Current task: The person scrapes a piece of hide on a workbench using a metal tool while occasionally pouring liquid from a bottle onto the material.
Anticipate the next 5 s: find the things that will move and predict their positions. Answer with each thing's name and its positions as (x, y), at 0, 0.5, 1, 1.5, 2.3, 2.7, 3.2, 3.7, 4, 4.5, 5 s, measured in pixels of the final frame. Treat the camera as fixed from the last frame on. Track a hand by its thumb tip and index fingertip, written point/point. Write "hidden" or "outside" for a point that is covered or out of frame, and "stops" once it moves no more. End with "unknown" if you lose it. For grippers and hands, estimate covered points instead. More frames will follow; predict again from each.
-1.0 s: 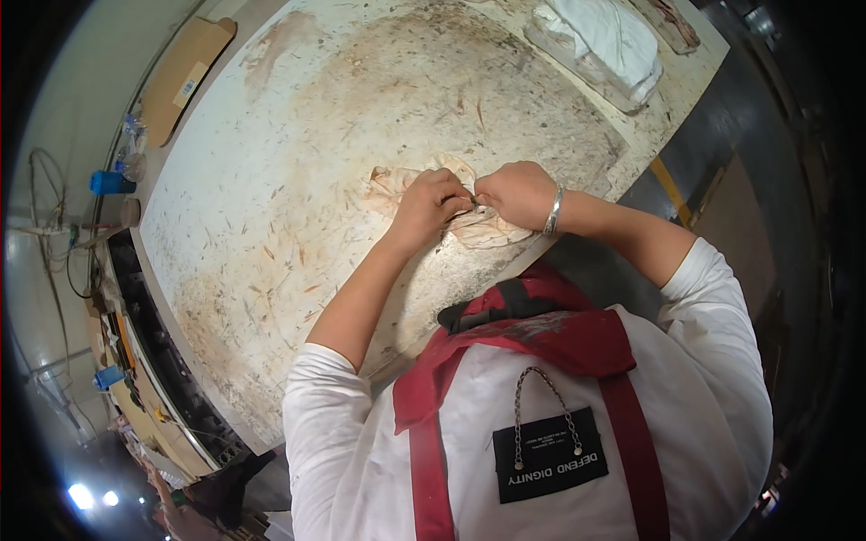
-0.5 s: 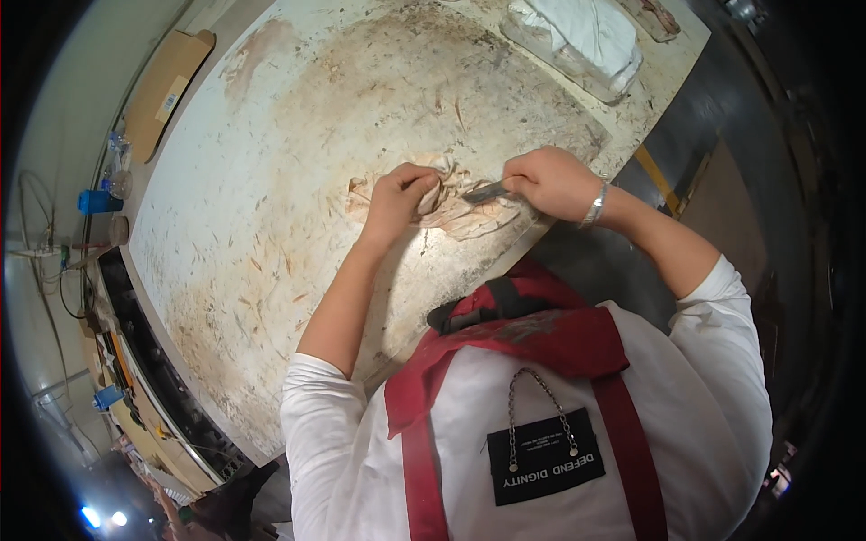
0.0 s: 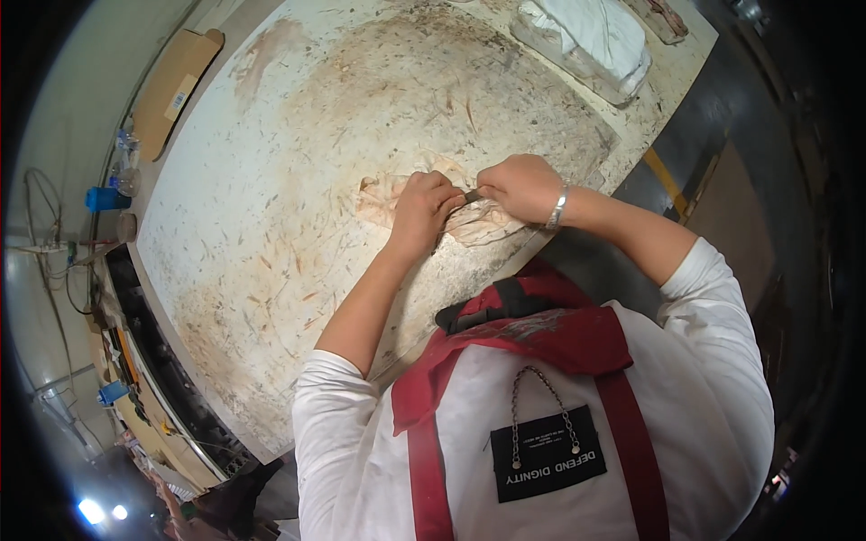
stained beige rag: (453, 212) (452, 207) (465, 216) (446, 215) (436, 217) (417, 211) (414, 205) (411, 208) (401, 218) (412, 213) (412, 196)
flat metal scraper blade: (472, 196) (474, 192) (483, 201) (525, 164) (460, 213) (471, 211) (509, 158) (458, 205) (469, 210) (501, 50) outside
left hand: (461, 201)/(461, 195) (450, 181)/(453, 179) (479, 209)/(473, 201) (447, 201)/(442, 198) (442, 202)/(438, 197) (464, 218)/(461, 209) (409, 187)/(413, 187) (446, 207)/(448, 197) (437, 219)/(431, 215) (361, 194)/(365, 185) (436, 224)/(389, 201)
right hand: (486, 193)/(492, 196) (492, 182)/(495, 185) (494, 200)/(500, 205) (556, 161)/(551, 161) (475, 213)/(477, 222) (481, 209)/(486, 208) (536, 155)/(537, 167) (463, 205)/(467, 207) (483, 197)/(491, 196) (605, 41)/(599, 48) outside

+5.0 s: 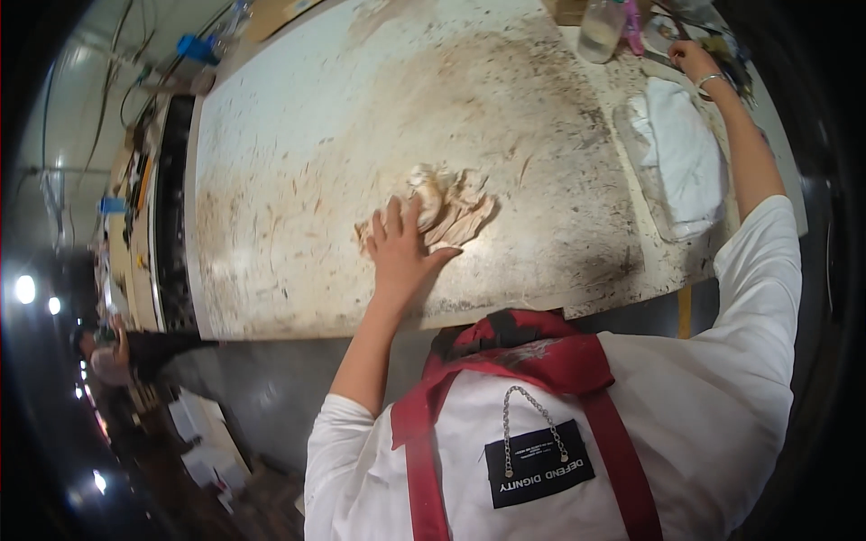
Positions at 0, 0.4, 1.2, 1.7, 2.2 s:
stained beige rag: (440, 210) (334, 203) (558, 219) (315, 260) (332, 251)
clear plastic bottle with green and white cap: (601, 30) (601, 30) (601, 30) (605, 18) (623, 17)
left hand: (445, 245)/(418, 202) (344, 236)/(343, 229) (523, 253)/(531, 226) (321, 288)/(310, 273) (345, 290)/(325, 265)
right hand: (672, 58)/(671, 54) (617, 125)/(596, 94) (630, 158)/(630, 166) (592, 43)/(634, 50) (596, 30)/(625, 23)

